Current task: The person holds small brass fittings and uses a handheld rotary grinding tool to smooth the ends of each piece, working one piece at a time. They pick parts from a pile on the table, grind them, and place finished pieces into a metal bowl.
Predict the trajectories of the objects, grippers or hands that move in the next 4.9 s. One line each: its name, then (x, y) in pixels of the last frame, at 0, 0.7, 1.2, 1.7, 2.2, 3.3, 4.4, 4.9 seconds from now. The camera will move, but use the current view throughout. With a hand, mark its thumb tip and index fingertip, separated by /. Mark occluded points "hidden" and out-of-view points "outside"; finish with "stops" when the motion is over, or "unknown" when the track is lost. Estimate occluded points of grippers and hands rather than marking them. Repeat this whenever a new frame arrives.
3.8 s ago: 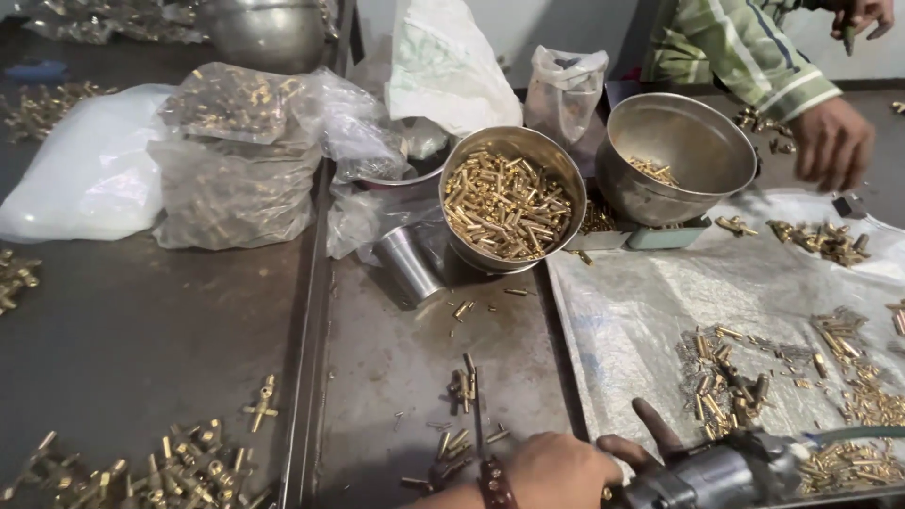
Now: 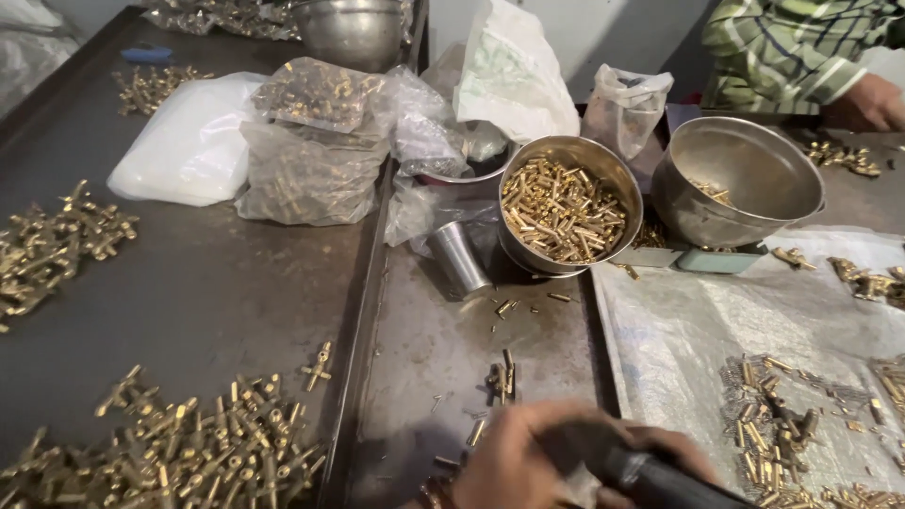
handheld rotary grinding tool: (672, 484) (668, 508) outside outside outside hidden hidden hidden
small brass valve fitting: hidden (524, 432) (526, 443) (525, 447) (522, 434) hidden (794, 305) (802, 261)
left hand: (584, 438)/(611, 431) (528, 380)/(570, 412) (546, 401)/(579, 431) (547, 408)/(582, 438) (535, 389)/(571, 419) (535, 420)/(516, 398) (382, 430)/(402, 403) unknown
right hand: (622, 489)/(645, 441) (729, 499)/(687, 479) outside outside outside unknown

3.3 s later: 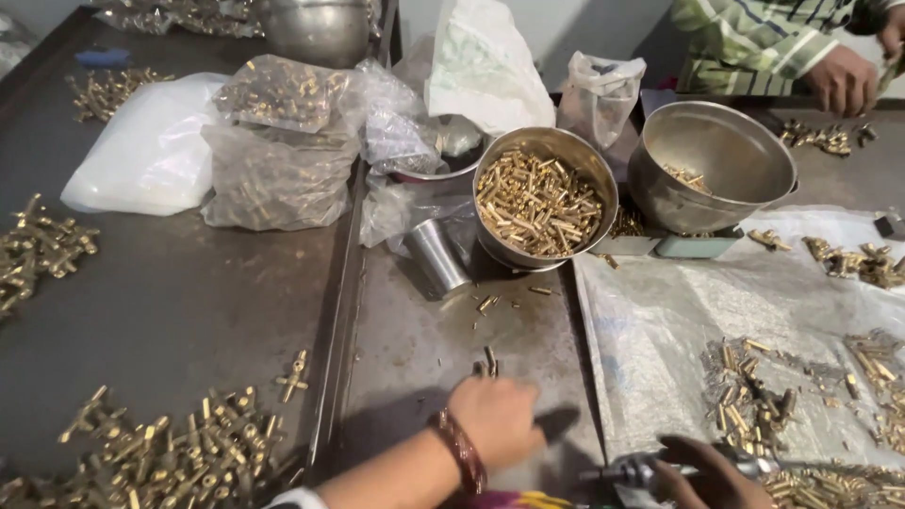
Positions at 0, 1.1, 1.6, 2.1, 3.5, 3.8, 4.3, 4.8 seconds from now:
small brass valve fitting: hidden (777, 283) (784, 238) hidden hidden hidden hidden hidden
small brass valve fitting: hidden hidden hidden hidden (514, 461) (537, 417) (531, 422) (524, 427)
left hand: (525, 415)/(506, 394) (374, 433)/(393, 405) unknown

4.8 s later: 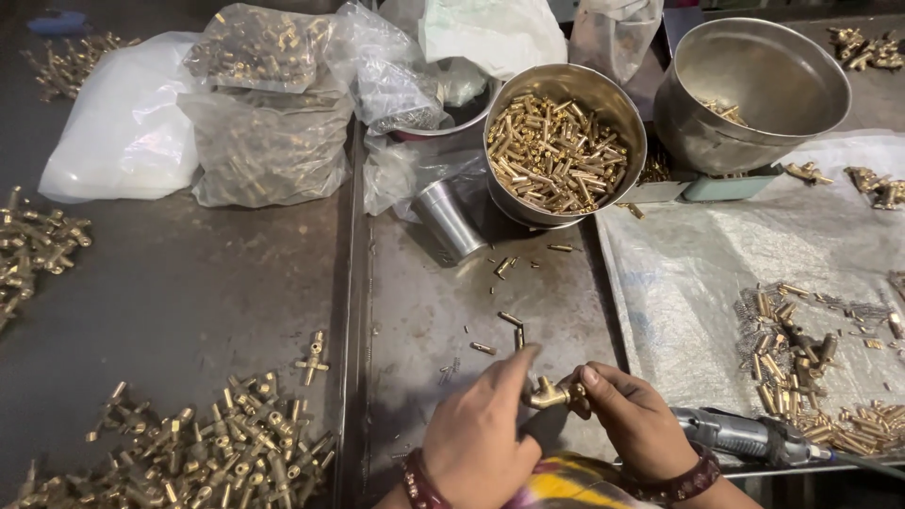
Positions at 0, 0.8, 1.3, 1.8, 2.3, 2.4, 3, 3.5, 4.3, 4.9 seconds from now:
small brass valve fitting: (554, 394) (549, 391) (476, 390) (509, 397) (538, 403) (551, 409) (555, 403) (551, 406) (556, 409) (559, 413)
left hand: (533, 425)/(530, 356) (542, 405)/(551, 365) (443, 437)/(465, 366) (468, 429)/(478, 417) (518, 410)/(538, 393) (528, 418)/(548, 398) (520, 427)/(543, 412) (539, 429)/(548, 382) (518, 458)/(547, 377) (529, 457)/(542, 384)
right hand: (590, 375)/(571, 395) (584, 385)/(575, 397) (574, 381)/(561, 409) (568, 392)/(564, 409) (569, 409)/(554, 405) (568, 413)/(556, 422) (580, 404)/(571, 415) (584, 395)/(571, 418) (582, 394)/(567, 415) (585, 400)/(567, 415)

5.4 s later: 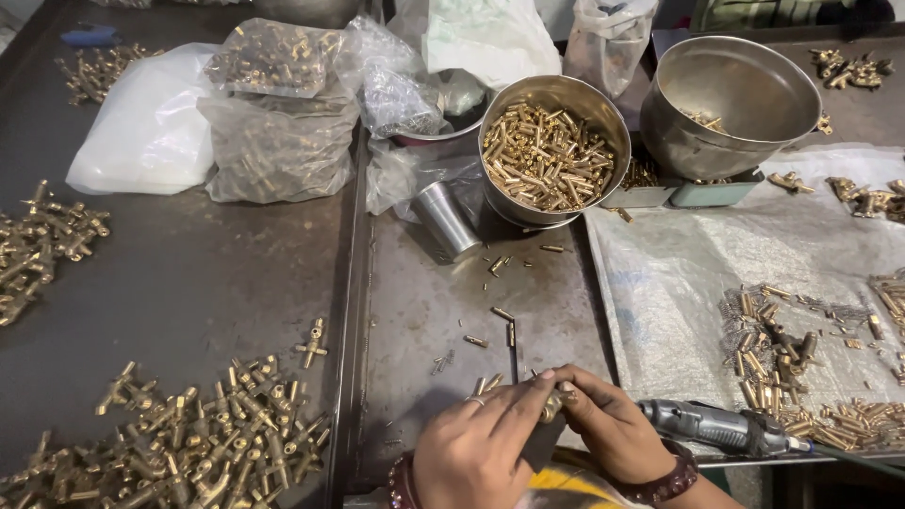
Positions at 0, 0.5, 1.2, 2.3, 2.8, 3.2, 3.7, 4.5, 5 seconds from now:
handheld rotary grinding tool: (704, 426) (704, 426) (704, 426) (683, 409) (707, 445) (718, 436) (679, 463) (697, 466) (690, 465)
small brass valve fitting: (553, 402) (548, 401) (493, 412) hidden hidden (544, 386) (536, 395) (525, 391) (522, 389)
left hand: (511, 442)/(541, 367) (504, 437)/(537, 367) (497, 388)/(512, 394) (626, 459)/(645, 365) (688, 468)/(705, 411) (559, 347)/(584, 357) (539, 357)/(581, 386) (513, 343)/(554, 358) (511, 340)/(552, 359)
right hand: (566, 397)/(541, 383) (564, 391)/(540, 385) (591, 409)/(580, 399) outside (690, 455)/(658, 379) (665, 448)/(665, 403) (725, 469)/(701, 474) (656, 489)/(688, 422) (643, 483)/(677, 417)

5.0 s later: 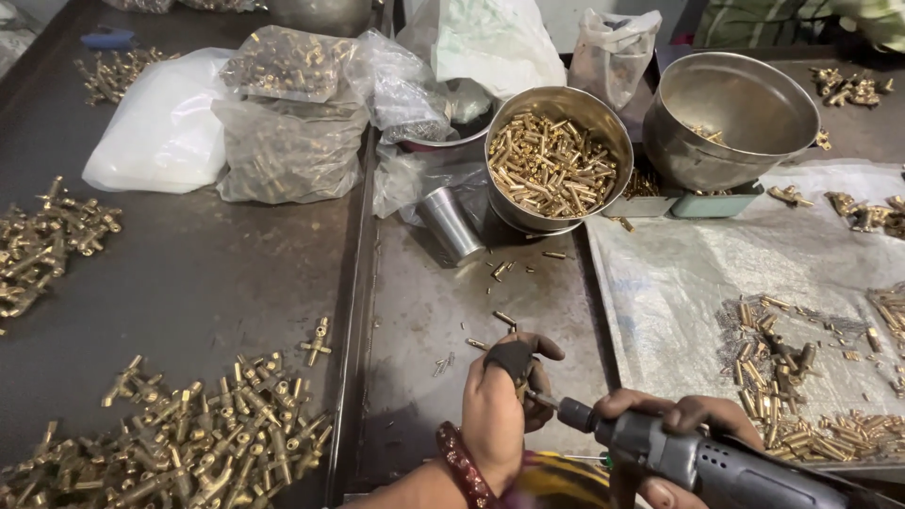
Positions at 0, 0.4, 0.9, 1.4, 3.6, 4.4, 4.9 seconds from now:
handheld rotary grinding tool: (686, 460) (704, 462) (706, 422) (645, 413) (631, 277) (431, 302) (450, 298)
small brass valve fitting: (523, 387) (516, 383) (506, 380) hidden hidden hidden hidden
left hand: (513, 339)/(553, 359) (505, 340)/(540, 349) (496, 345)/(518, 330) (498, 369)/(481, 352) (576, 325)/(568, 309) (423, 314)/(400, 309) (472, 404)/(455, 379)
right hand: (640, 479)/(674, 416) (621, 468)/(644, 413) (642, 416)/(647, 381) (655, 435)/(655, 433) (735, 306)/(732, 293) (825, 456)/(830, 450) (862, 442)/(865, 432)

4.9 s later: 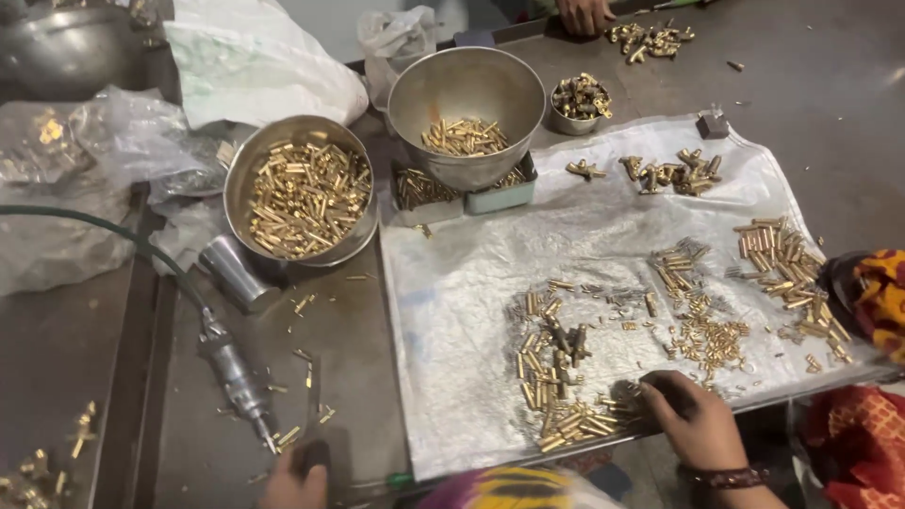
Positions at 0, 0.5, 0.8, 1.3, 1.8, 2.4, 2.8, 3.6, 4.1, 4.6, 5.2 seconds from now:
bunch of brass valve fittings: (674, 173) (674, 173) (674, 173) (674, 173) (674, 173) (674, 173) (674, 173) (674, 173) (674, 173) (674, 173) (640, 193)
left hand: (319, 457)/(303, 434) (345, 454)/(312, 435) (341, 465)/(308, 446) (343, 482)/(308, 461) unknown
right hand: (648, 394)/(654, 381) (674, 378)/(671, 370) (664, 373)/(663, 364) (625, 363)/(631, 326) (577, 360)/(573, 315) (585, 345)/(572, 313) (559, 344)/(552, 300) (756, 233)/(695, 242) (629, 263)/(619, 289) (712, 189)/(711, 192) (693, 160)/(684, 162)

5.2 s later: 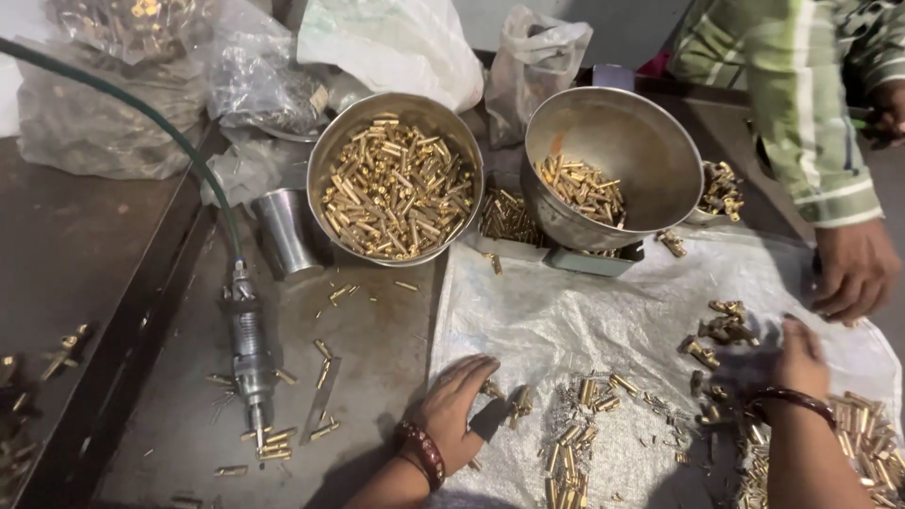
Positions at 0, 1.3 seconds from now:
bunch of brass valve fittings: (724, 334) (645, 387)
left hand: (493, 405)/(493, 361) (469, 410)/(500, 372)
right hand: (805, 332)/(790, 325) (653, 492)/(671, 461)

